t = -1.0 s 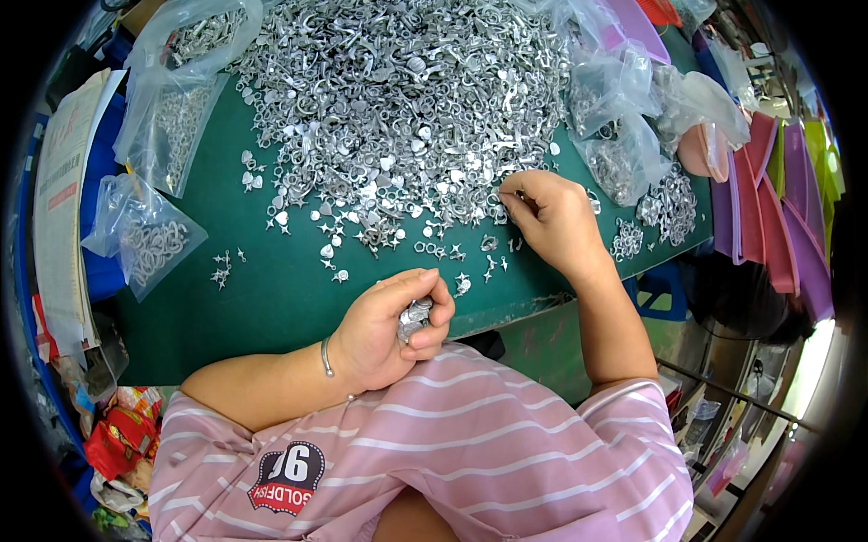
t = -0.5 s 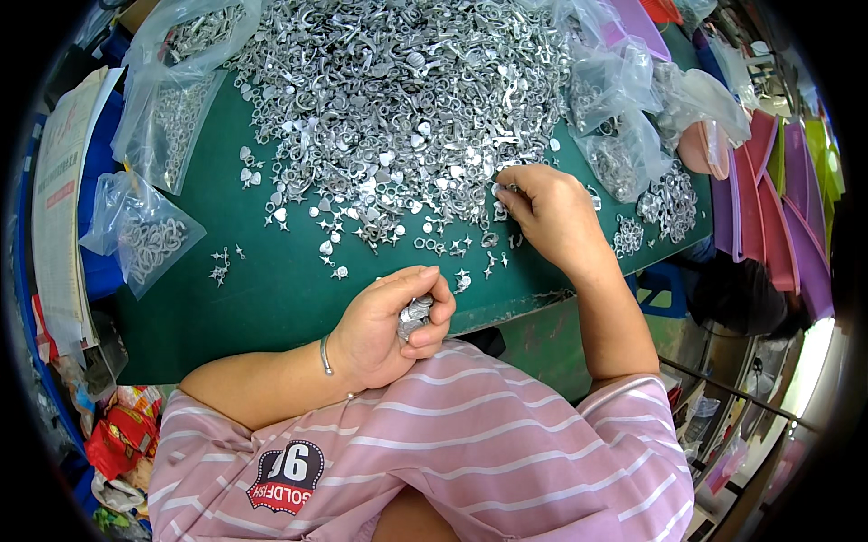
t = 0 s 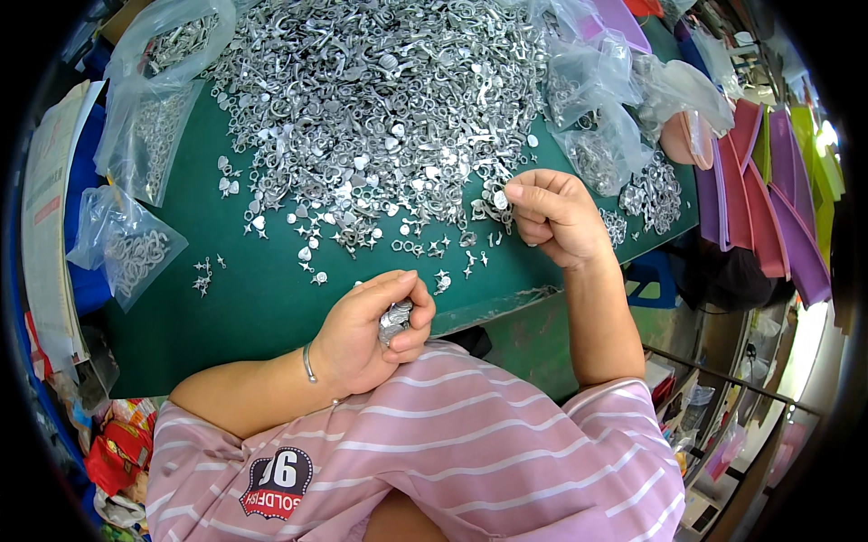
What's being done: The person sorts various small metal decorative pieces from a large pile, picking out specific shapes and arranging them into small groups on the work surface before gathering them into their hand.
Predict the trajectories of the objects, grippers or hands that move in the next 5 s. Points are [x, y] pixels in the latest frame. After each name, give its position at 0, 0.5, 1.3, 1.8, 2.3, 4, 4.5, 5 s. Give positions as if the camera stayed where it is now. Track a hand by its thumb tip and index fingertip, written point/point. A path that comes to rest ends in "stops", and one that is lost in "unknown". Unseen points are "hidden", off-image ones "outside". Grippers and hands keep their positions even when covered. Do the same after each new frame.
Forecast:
handful of silver metal charms: [395, 321] [381, 286] [377, 284] [361, 244] [362, 248] outside [385, 391] [370, 310]
round silver charm: [500, 199] [427, 276] [408, 234] [406, 227] [416, 231] hidden hidden hidden
small silver charm: hidden hidden [503, 193] [431, 226] [461, 228] hidden hidden hidden
left hand: [405, 272]/[418, 301] [405, 266]/[414, 270] [387, 232]/[397, 229] [398, 232]/[399, 212] [404, 240]/[397, 229] unknown
right hand: [510, 186]/[504, 191] [479, 218]/[473, 212] [510, 167]/[499, 177] [431, 228]/[417, 208] [428, 234]/[426, 222] [310, 170]/[279, 161] [392, 74]/[390, 58] [406, 85]/[401, 77]

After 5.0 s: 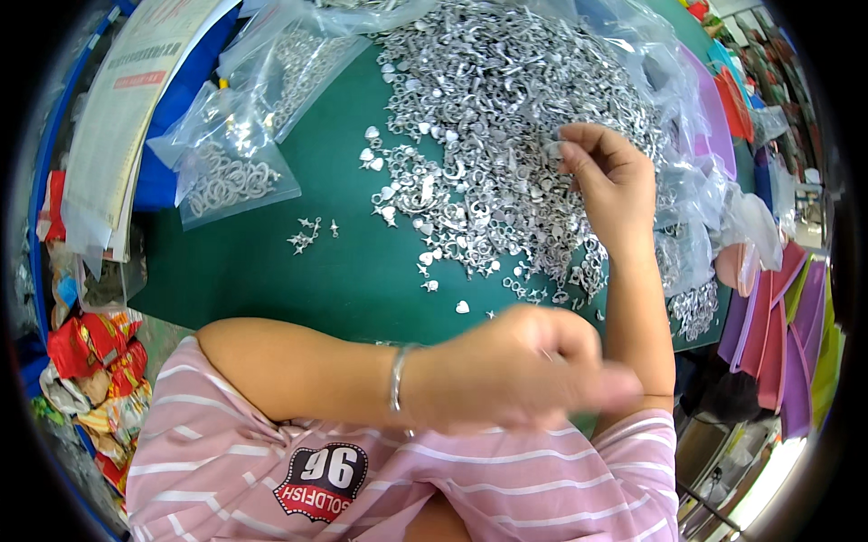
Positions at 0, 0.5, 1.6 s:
handful of silver metal charms: [504, 338] [483, 293] [473, 281]
round silver charm: [552, 149] [534, 235] hidden
left hand: [607, 369]/[566, 399] [504, 234]/[524, 265] [484, 222]/[503, 247]
right hand: [564, 147]/[561, 138] [554, 243]/[555, 226] [507, 279]/[513, 259]

